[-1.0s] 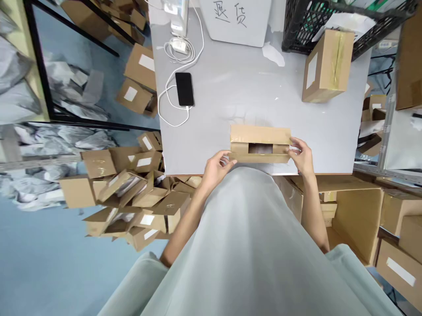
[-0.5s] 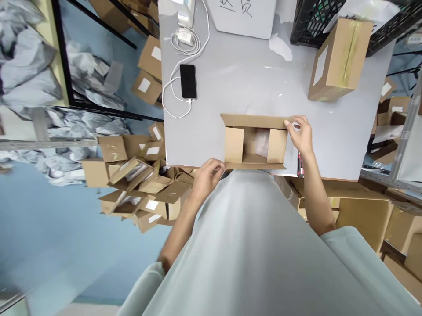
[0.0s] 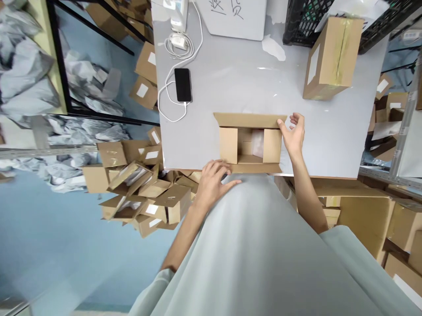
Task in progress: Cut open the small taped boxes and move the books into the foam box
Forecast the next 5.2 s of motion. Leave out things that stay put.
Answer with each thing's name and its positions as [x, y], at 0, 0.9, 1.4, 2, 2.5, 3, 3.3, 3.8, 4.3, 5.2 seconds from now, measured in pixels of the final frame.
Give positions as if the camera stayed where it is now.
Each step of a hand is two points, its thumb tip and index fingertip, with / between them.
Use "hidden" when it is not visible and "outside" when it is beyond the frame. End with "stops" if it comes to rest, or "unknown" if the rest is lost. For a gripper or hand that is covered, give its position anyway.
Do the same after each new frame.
long open cardboard box: [250, 145] [249, 149] [254, 148] [255, 147] [256, 144] [198, 152] stops
book with American flag cover: hidden hidden [272, 149] [271, 146] [261, 141] [254, 137] [249, 148] [225, 154] [232, 147] [210, 138]
translucent white wrapping sheet: [257, 143] [257, 143] [270, 145] [270, 147] [260, 141] [256, 132] [251, 144] [228, 150] [235, 139] [264, 138]
left hand: [237, 177]/[230, 177] [269, 156]/[275, 153] [275, 151]/[269, 149] [269, 149]/[266, 151] [248, 148]/[253, 150] [222, 167]/[249, 150] [240, 182]/[252, 172] [203, 149]/[213, 133] [227, 168]/[233, 142] [197, 140]/[201, 137]
right hand: [280, 120]/[290, 112] [267, 163]/[277, 151] [284, 160]/[279, 157] [285, 161]/[280, 161] [284, 157]/[281, 161] [311, 154]/[277, 143] [261, 158]/[261, 145] [241, 163]/[244, 159] [227, 158]/[235, 151] [306, 145]/[295, 150]

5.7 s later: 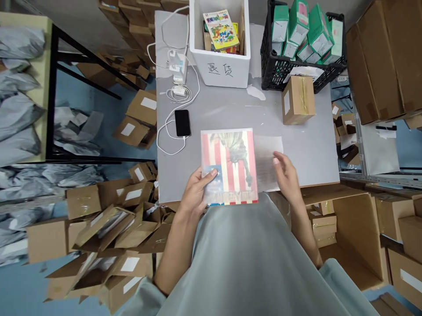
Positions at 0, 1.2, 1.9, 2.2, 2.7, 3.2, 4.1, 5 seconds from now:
book with American flag cover: [229, 167] [239, 163] [235, 171] [240, 175] [260, 168] [235, 174] [252, 176] [238, 170]
translucent white wrapping sheet: [260, 163] [254, 160] [266, 163] [264, 174] [254, 163] [270, 161] hidden [291, 149]
left hand: [220, 170]/[218, 167] [233, 167]/[235, 167] [219, 166]/[218, 168] [224, 170]/[224, 170] [242, 174]/[232, 158] [235, 171]/[234, 176] [242, 170]/[240, 169] [223, 163]/[226, 162]
right hand: [275, 159]/[272, 154] [247, 184]/[261, 153] [292, 159]/[292, 159] [279, 166]/[270, 165] [269, 174]/[263, 168] [254, 189]/[253, 174] [279, 164]/[262, 175] [302, 160]/[301, 146]

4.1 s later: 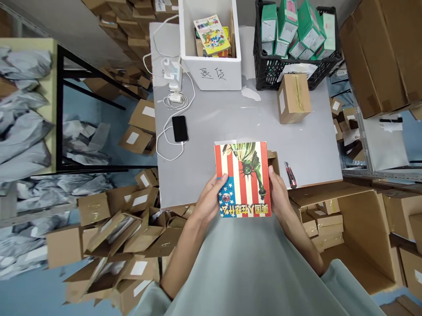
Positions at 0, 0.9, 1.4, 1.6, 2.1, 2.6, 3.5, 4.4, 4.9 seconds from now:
long open cardboard box: [272, 161] [272, 161] [272, 161] [272, 161] [272, 161] [272, 161] [234, 160] [207, 163] [204, 156]
book with American flag cover: [243, 179] [229, 173] [237, 187] [211, 180] [206, 179] [234, 181] [269, 178] [245, 181] [217, 209]
translucent white wrapping sheet: hidden [283, 149] [274, 154] [270, 156] [253, 174] [238, 169] [200, 157] stops
left hand: [231, 173]/[232, 172] [212, 168]/[218, 165] [218, 180]/[227, 177] [193, 181]/[201, 175] [190, 182]/[194, 175] [214, 183]/[225, 175] [213, 167]/[213, 155] [218, 178]/[219, 178] [192, 180]/[207, 176]
right hand: [269, 165]/[254, 177] [293, 160]/[293, 145] [243, 190]/[246, 187] [270, 169]/[270, 166] [255, 175]/[256, 174] [256, 187]/[248, 174] [282, 184]/[275, 174] [255, 187]/[252, 175] [230, 197]/[230, 194]

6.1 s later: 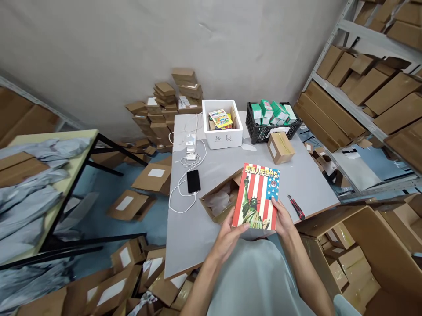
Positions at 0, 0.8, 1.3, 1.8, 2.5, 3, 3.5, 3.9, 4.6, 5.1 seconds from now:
book with American flag cover: [257, 197] [281, 187] [276, 193] [275, 198] [282, 192] [282, 185] [287, 197] [275, 192] [288, 191] [284, 194]
left hand: [249, 223]/[247, 204] [277, 200]/[257, 190] [281, 198]/[271, 188] unknown
right hand: [270, 198]/[266, 193] [295, 185]/[283, 182] [288, 196]/[278, 191] [291, 192]/[284, 190] [295, 189]/[290, 186] [286, 192]/[279, 195] unknown

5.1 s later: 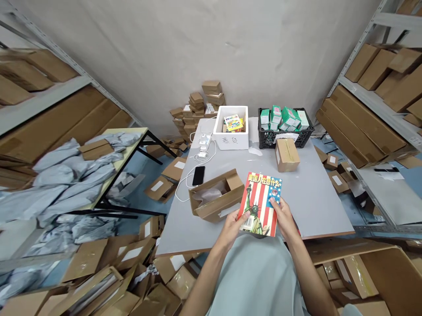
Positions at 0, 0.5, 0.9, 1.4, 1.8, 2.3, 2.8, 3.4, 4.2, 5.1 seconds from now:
book with American flag cover: [260, 205] [260, 189] [267, 197] [259, 199] [259, 195] [259, 203] [259, 214] [259, 198] [258, 191] [259, 203]
left hand: [251, 212]/[255, 211] [259, 217]/[259, 203] [248, 207]/[245, 197] [250, 212]/[252, 205] [256, 214]/[256, 205] [245, 206]/[246, 200] [241, 207]/[242, 203] [242, 206]/[243, 204] [261, 216]/[264, 208] [245, 196]/[249, 197]
right hand: [271, 198]/[268, 193] [250, 206]/[249, 198] [274, 198]/[267, 198] [269, 202]/[266, 195] [253, 211]/[255, 196] [270, 202]/[267, 197] [263, 215]/[259, 208] [269, 204]/[266, 196] [259, 203]/[256, 201] unknown

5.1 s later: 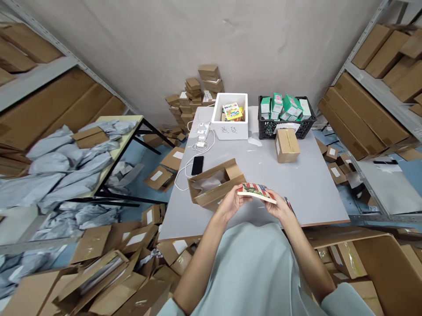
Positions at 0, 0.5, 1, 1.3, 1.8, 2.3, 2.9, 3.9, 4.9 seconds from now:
long open cardboard box: [216, 184] [216, 184] [216, 184] [216, 184] [216, 184] [206, 196] [49, 281] outside hidden
book with American flag cover: [257, 192] [258, 191] [249, 153] [230, 113] stops
left hand: [244, 184]/[248, 186] [247, 192]/[250, 184] [235, 164]/[232, 149] [214, 120]/[206, 111] [189, 193]/[189, 191] [179, 213]/[189, 209] outside outside [233, 195]/[236, 190]

